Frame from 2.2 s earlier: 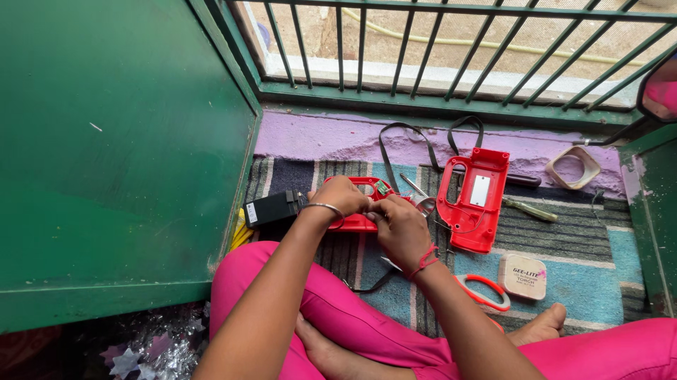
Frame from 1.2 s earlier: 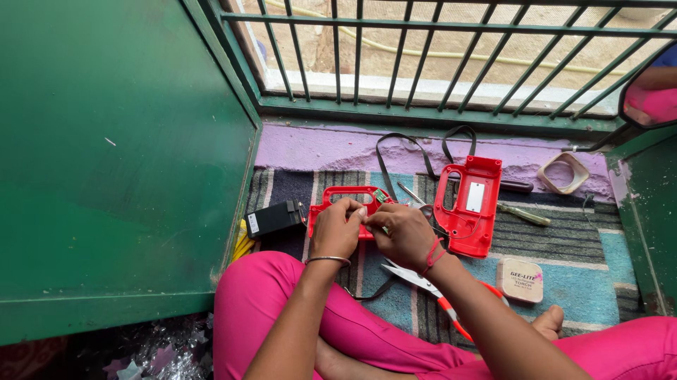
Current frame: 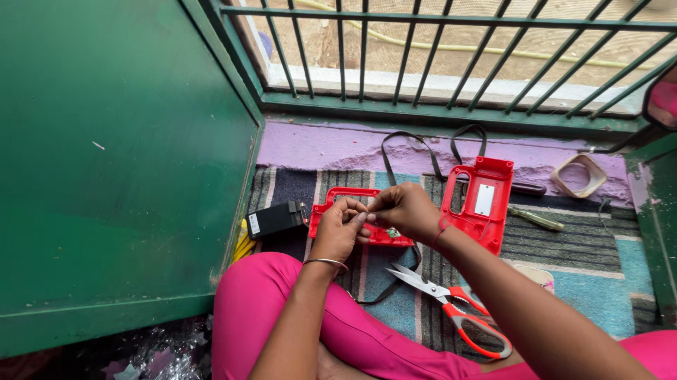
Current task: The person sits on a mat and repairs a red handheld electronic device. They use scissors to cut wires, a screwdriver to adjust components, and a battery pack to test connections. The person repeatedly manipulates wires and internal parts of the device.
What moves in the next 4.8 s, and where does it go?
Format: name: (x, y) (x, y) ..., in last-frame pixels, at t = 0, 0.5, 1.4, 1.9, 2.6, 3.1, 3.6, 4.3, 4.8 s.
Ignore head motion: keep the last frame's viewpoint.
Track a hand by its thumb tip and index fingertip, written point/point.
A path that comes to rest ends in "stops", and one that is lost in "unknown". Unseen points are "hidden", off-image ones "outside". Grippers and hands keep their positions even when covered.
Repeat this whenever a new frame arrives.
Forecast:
left hand: (365, 214)/(365, 212) (367, 222)/(358, 209) (366, 219)/(359, 210) (362, 219)/(350, 210) (363, 222)/(356, 213) (371, 226)/(355, 207) (357, 234)/(358, 217) (362, 226)/(350, 202) (360, 218)/(346, 195)
right hand: (370, 217)/(367, 212) (370, 218)/(366, 214) (372, 217)/(357, 207) (374, 209)/(362, 205) (380, 219)/(370, 219) (375, 219)/(372, 216) (379, 230)/(367, 224) (370, 223)/(363, 215) (371, 220)/(364, 213)

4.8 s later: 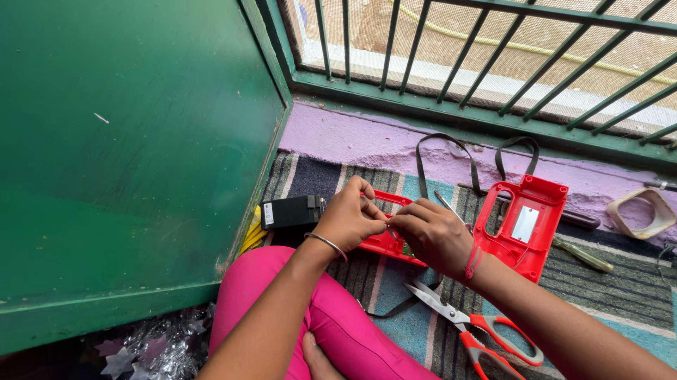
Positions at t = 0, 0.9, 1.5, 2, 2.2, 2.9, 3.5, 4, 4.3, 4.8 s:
orange-handled scissors: (465, 321) (465, 321) (465, 321) (465, 321) (465, 321) (465, 321) (465, 321) (465, 313) (469, 322) (442, 284)
thin wires with taped joint: (388, 223) (389, 218) (390, 224) (383, 229) (382, 232) (378, 234) (378, 232) (383, 228) (389, 232) (382, 231)
left hand: (384, 224)/(372, 197) (384, 220)/(389, 210) (381, 225)/(379, 222) (367, 230)/(363, 230) (367, 236)/(364, 235) (370, 237)/(362, 241) (357, 229)/(358, 222) (365, 233)/(368, 222) (363, 225)/(362, 221) (355, 219)/(353, 213)
right hand: (397, 231)/(391, 222) (394, 224)/(399, 214) (397, 229)/(401, 222) (402, 232)/(407, 229) (400, 236)/(405, 231) (410, 227)/(409, 231) (441, 199)/(439, 194) (481, 342)/(493, 314) (482, 352)/(501, 320) (434, 313)/(477, 298)

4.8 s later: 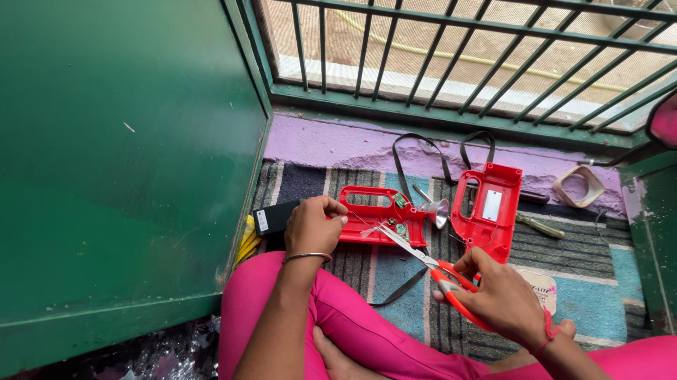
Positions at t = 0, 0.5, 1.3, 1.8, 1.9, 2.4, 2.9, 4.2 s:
orange-handled scissors: (432, 264) (435, 260) (423, 264) (419, 260) (419, 267) (461, 298) (458, 306) (462, 305)
black battery pack: (278, 217) (278, 217) (278, 217) (278, 217) (278, 217) (287, 210) (292, 211) (352, 201)
small green circuit board: (402, 230) (402, 230) (402, 230) (402, 230) (402, 230) (402, 230) (402, 230) (422, 225)
left hand: (345, 217)/(342, 212) (339, 213)/(337, 207) (336, 210)/(335, 204) (336, 210)/(335, 204) (336, 210)/(335, 204) (277, 216)/(275, 179) (282, 220)/(284, 197) (341, 220)/(349, 179)
right hand: (428, 291)/(462, 273) (443, 279)/(457, 276) (432, 270)/(442, 276) (426, 275)/(436, 275) (429, 284)/(436, 278) (489, 309)/(476, 281) (487, 304)/(474, 281) (423, 224)/(420, 238)

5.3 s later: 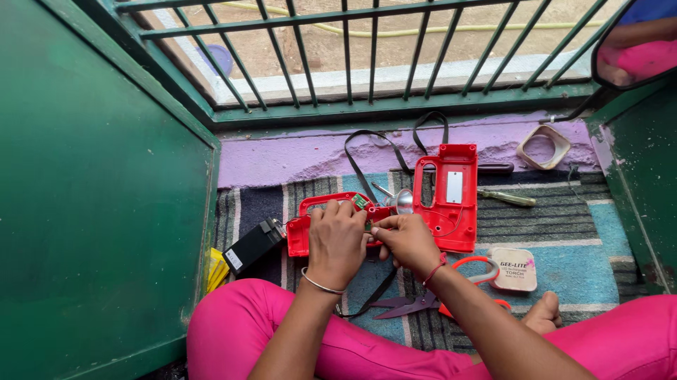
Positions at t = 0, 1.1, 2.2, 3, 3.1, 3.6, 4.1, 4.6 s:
left hand: (367, 237)/(363, 218) (351, 221)/(350, 218) (356, 217)/(354, 215) (354, 216)/(354, 215) (355, 217)/(355, 216) (360, 234)/(359, 215) (367, 231)/(363, 215) (365, 230)/(361, 217)
right hand: (373, 228)/(370, 234) (372, 233)/(374, 232) (362, 224)/(381, 226) (372, 221)/(384, 226) (395, 215)/(401, 230) (407, 234)/(406, 229) (448, 257)/(449, 249) (531, 214)/(537, 213)

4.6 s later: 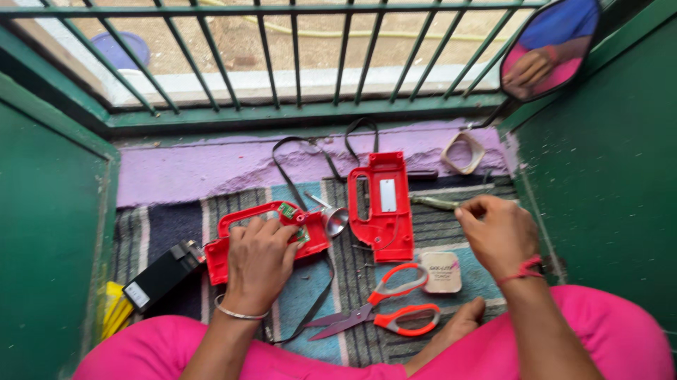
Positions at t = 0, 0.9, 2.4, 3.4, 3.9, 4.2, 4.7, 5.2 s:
translucent green screwdriver: (437, 203) (466, 170) (335, 229) (336, 238) (337, 238) (350, 233) (333, 234) (327, 236)
left hand: (300, 244)/(294, 231) (304, 230)/(300, 223) (298, 235)/(297, 230) stops
right hand: (459, 215)/(465, 212) (469, 185)/(482, 183) (330, 230)/(338, 218) (328, 239)/(335, 226) (329, 239)/(336, 227) (343, 232)/(349, 222) (326, 238)/(328, 226) (322, 241)/(325, 226)

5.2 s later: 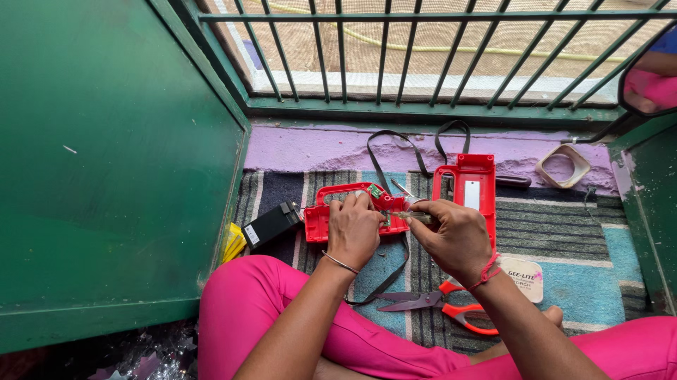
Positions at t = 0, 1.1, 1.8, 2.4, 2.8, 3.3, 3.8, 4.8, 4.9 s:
translucent green screwdriver: (416, 215) (413, 216) (388, 204) (375, 204) (374, 201) hidden hidden hidden hidden
right hand: (410, 219)/(414, 208) (406, 219)/(412, 208) (381, 203)/(398, 203) (374, 199)/(378, 184) (375, 197)/(388, 187) (365, 201)/(379, 183) (384, 198)/(394, 178) (396, 199)/(410, 197) (392, 196)/(412, 197)

